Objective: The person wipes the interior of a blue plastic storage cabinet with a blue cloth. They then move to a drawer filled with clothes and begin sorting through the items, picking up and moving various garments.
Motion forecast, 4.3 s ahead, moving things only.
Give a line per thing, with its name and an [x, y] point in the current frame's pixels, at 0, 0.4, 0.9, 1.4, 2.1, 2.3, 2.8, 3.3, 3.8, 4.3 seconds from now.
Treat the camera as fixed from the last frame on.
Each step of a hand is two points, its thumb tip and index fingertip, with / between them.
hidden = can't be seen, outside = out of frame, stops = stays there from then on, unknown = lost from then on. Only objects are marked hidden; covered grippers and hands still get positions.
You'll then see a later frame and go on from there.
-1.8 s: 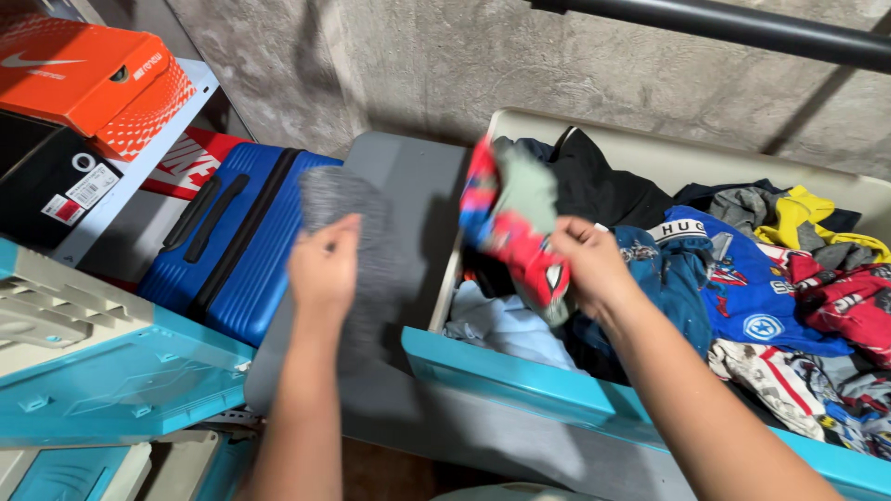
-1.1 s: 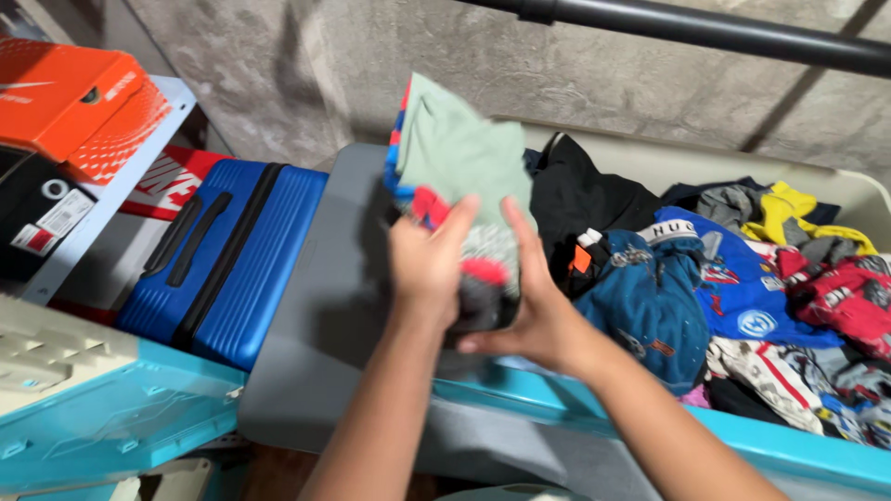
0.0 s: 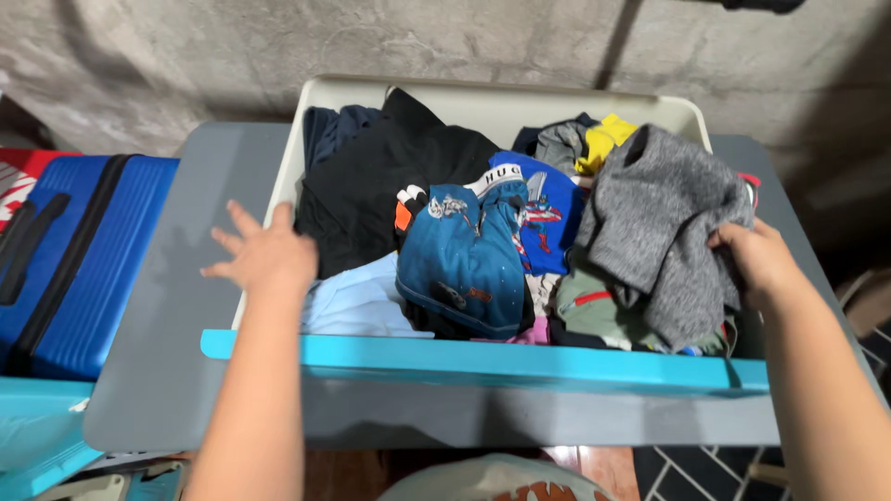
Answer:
beige plastic drawer with turquoise front: [494, 237] [475, 238] [404, 233] [348, 227] stops
heather gray garment: [665, 230] [640, 230] [573, 216] [579, 198] [711, 192] [676, 212] stops
green and red garment bundle: [599, 309] [572, 306] [517, 302] [508, 280] [657, 262] [642, 256] stops
red and blue printed underwear bundle: [543, 216] [543, 216] [543, 216] [543, 216] [543, 216] [543, 216] [543, 216] [464, 202] [554, 181] [785, 147]
left hand: [307, 243]/[290, 203] [253, 253]/[252, 207] [151, 265]/[160, 219] [266, 188]/[246, 150] [574, 240]/[564, 199] [564, 262]/[568, 205] [456, 291]/[436, 226] [431, 279]/[439, 203] [475, 230]/[492, 175] [655, 183]/[732, 133]
right hand: [714, 238]/[709, 227] [679, 236]/[673, 227] [602, 227]/[596, 212] [619, 207]/[599, 198] [723, 186]/[707, 183] [708, 188]/[719, 169] [525, 279]/[505, 197] [484, 247]/[468, 204] [551, 204]/[555, 172] [723, 167]/[757, 141]

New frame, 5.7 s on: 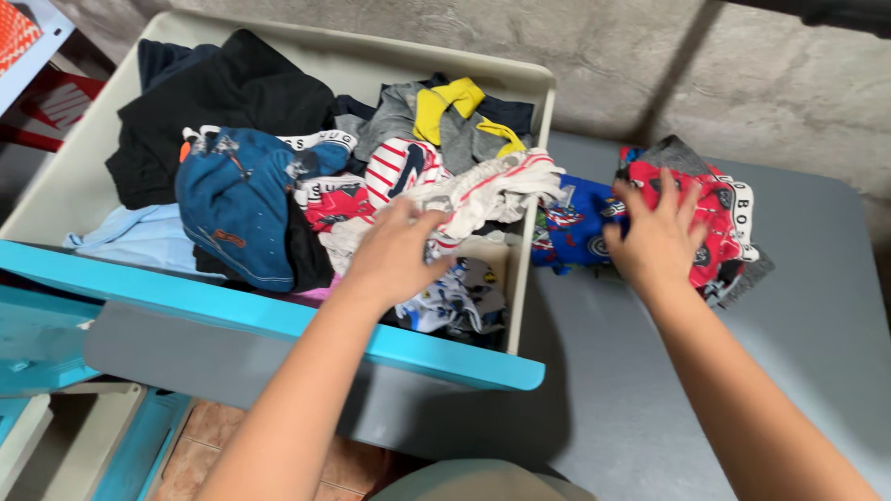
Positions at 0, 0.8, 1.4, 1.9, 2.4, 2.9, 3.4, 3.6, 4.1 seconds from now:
red and blue printed underwear bundle: [647, 216] [709, 220] stops
gray-yellow and red-striped clothes bundle: [439, 153] [410, 135] [397, 130] [569, 72] [655, 187] [663, 184] [606, 133] stops
Batman print garment: [448, 299] [448, 299] [448, 299] [448, 299] [448, 299] [448, 299] [448, 299] [449, 283] [418, 276]
left hand: [451, 267]/[448, 217] [435, 246]/[393, 161] [425, 211]/[423, 156] [582, 180]/[602, 96] [634, 268]/[645, 189] [570, 274]/[574, 211] [490, 236]/[506, 205] [443, 263]/[431, 212] [410, 249]/[416, 235]
right hand: [603, 240]/[610, 195] [479, 179]/[438, 130] [452, 187]/[456, 171] [635, 149]/[656, 133] [662, 252]/[695, 181] [571, 291]/[593, 243] [649, 259]/[630, 205] [596, 216]/[596, 181] [448, 322]/[426, 251]

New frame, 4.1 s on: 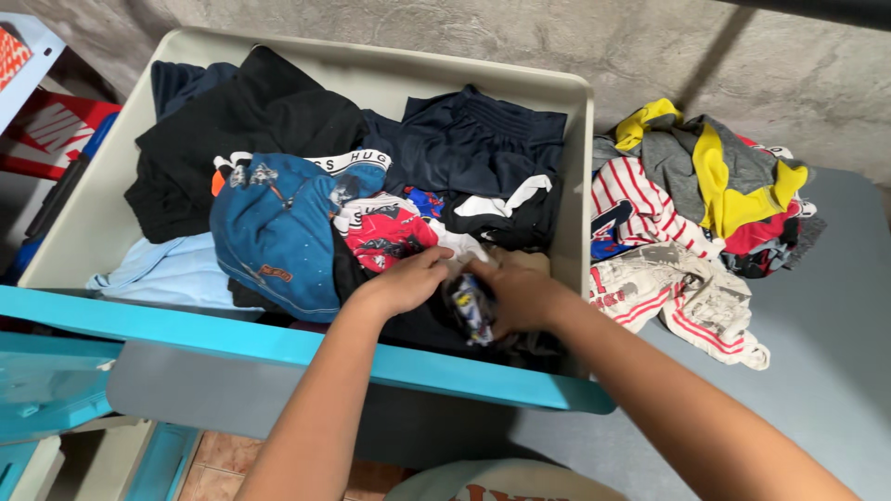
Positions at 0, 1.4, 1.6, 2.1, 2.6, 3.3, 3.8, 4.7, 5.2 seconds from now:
Batman print garment: [471, 299] [691, 197] [691, 197] [691, 197] [691, 197] hidden hidden hidden hidden
folded charcoal garment: [425, 327] [586, 209] [667, 203] [635, 264] [656, 300] stops
cream garment: [529, 264] [529, 264] [529, 264] [517, 320] [560, 279] [671, 197] [671, 185] stops
white, cartoon-print and navy clothes bundle: hidden [469, 295] [469, 295] [469, 295] [469, 295] [469, 295] [462, 283] [433, 279] [453, 227]
blue Superman underwear: [425, 202] [425, 202] [425, 202] [425, 202] [425, 202] [425, 202] [425, 202] [425, 202] [474, 205]
red printed underwear: [386, 232] [386, 232] [386, 232] [386, 232] [386, 232] [386, 232] [386, 232] [386, 232] [356, 203]
left hand: [451, 269]/[451, 251] [567, 204]/[559, 110] [548, 238]/[547, 166] [488, 311]/[527, 290] [530, 277]/[540, 242] [441, 336]/[504, 282] [439, 253]/[449, 255] [412, 310]/[408, 279] [453, 255]/[441, 188]
right hand: [498, 342]/[467, 269] [646, 224]/[642, 181] [714, 239]/[730, 176] [646, 285]/[707, 240] [617, 280]/[628, 216] [628, 243]/[665, 192] [524, 257]/[515, 236] [439, 279]/[465, 271] [490, 237]/[485, 212]

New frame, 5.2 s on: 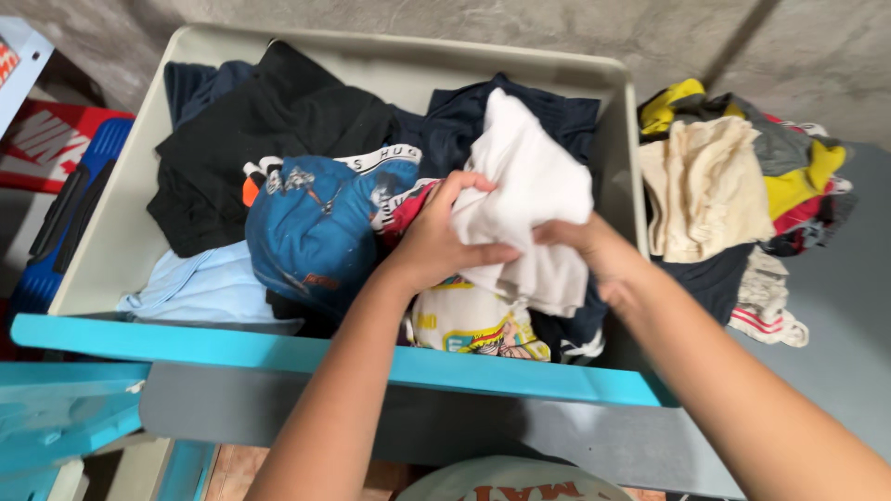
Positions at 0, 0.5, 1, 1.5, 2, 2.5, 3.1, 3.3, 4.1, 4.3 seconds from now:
white, cartoon-print and navy clothes bundle: [515, 230] [861, 241] [829, 299] [821, 304] [854, 278] outside stops
blue Superman underwear: [514, 201] [624, 207] [862, 262] [862, 262] [862, 262] [726, 255] [705, 255] stops
red printed underwear: [406, 209] [552, 260] [845, 362] [845, 362] [845, 362] [571, 310] [662, 302] [743, 222] [718, 182] [718, 182]
left hand: [514, 258]/[492, 187] [890, 234]/[887, 143] [803, 314]/[824, 254] [635, 278]/[660, 229] [647, 244]/[661, 219] [530, 344]/[510, 278] [629, 240]/[656, 231] [669, 223]/[692, 162] [412, 221]/[421, 192] [425, 219]/[442, 180]
right hand: [542, 235]/[527, 209] outside/[837, 177] [861, 274]/[856, 248] [699, 358]/[739, 292] [732, 312]/[745, 270] [646, 290]/[638, 237] [643, 276]/[645, 218] [747, 196]/[770, 172] [562, 213]/[556, 146] [532, 252]/[486, 175]

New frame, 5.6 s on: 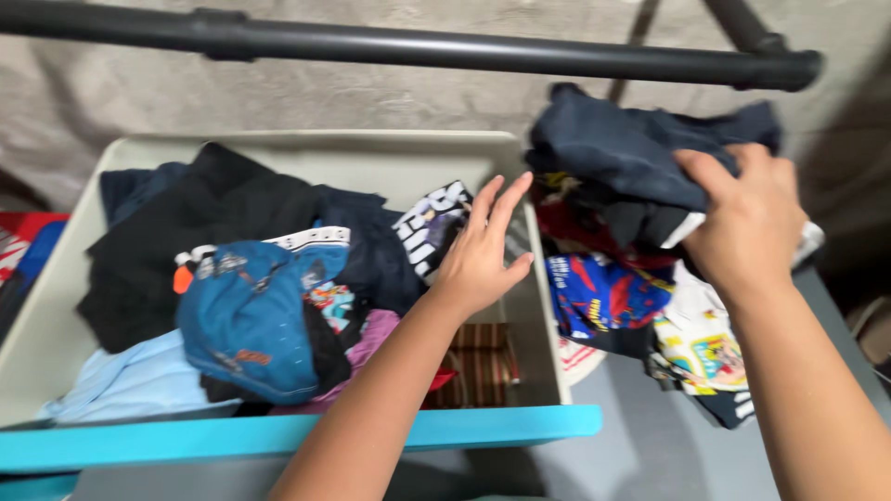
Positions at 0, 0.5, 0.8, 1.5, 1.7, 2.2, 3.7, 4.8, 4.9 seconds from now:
navy shorts with black-and-white garment: [647, 160] [708, 238] [702, 235] stops
black shirt with white lettering: [434, 230] [434, 230] [434, 230] [440, 239] [444, 235] [439, 250] [608, 367] stops
multicolor striped drawstring shorts: [476, 365] [476, 365] [476, 365] [476, 365] [476, 365] [476, 365] [732, 339] [821, 409] [821, 409]
left hand: [527, 262]/[521, 179] [589, 294]/[604, 249] [552, 264]/[565, 233] [428, 313]/[424, 279] [442, 338]/[445, 300] [443, 357]/[452, 332] [696, 318]/[665, 274] [623, 347]/[644, 289] [612, 328]/[632, 274]
right hand: [692, 210]/[680, 170] [676, 335]/[697, 260] [683, 267]/[698, 236] [450, 232]/[475, 201] [466, 243]/[481, 198] [454, 256]/[465, 250] [759, 324]/[747, 287] [764, 346]/[821, 316] [746, 325]/[784, 288]

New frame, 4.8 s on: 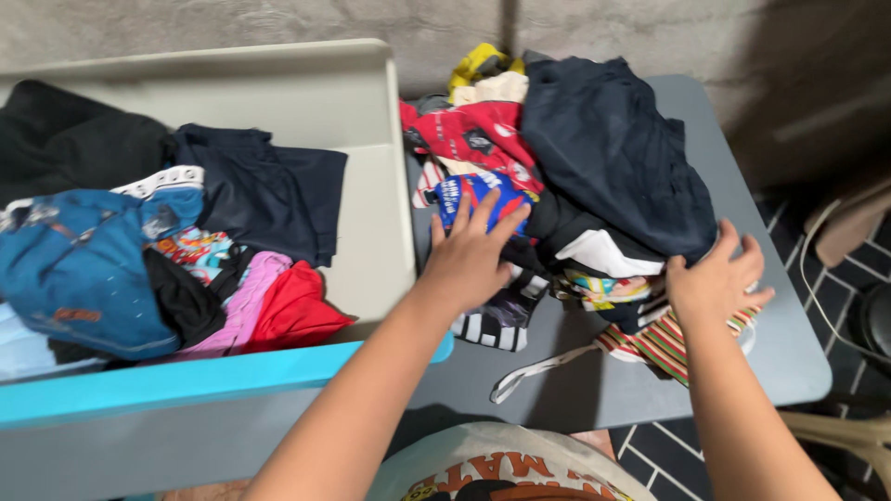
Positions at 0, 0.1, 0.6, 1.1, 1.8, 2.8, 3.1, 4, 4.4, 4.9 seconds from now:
folded navy garment: [265, 192] [265, 192] [265, 192] [275, 173] [254, 180] [461, 129] [451, 14] [451, 14] hidden hidden
teal Hugo Boss underwear with black garment: [84, 271] [84, 271] [84, 271] [93, 267] [91, 254] [269, 167] [349, 108] [486, 102] [481, 79] [434, 82]
left hand: [507, 271]/[525, 206] [488, 251]/[500, 191] [238, 245]/[197, 189] [171, 266]/[91, 216] [178, 265]/[134, 226] [265, 162]/[249, 139] [396, 121]/[379, 86] [464, 186]/[472, 130] [400, 191]/[412, 140] [256, 253]/[255, 230]
right hand: [673, 258]/[729, 221] [649, 237]/[685, 193] [348, 249]/[315, 209] [243, 246]/[235, 163] [286, 176]/[284, 159] [486, 164]/[495, 111] [542, 93]/[493, 101] [469, 192]/[483, 121] [476, 130]/[490, 74] [349, 170]/[329, 120]

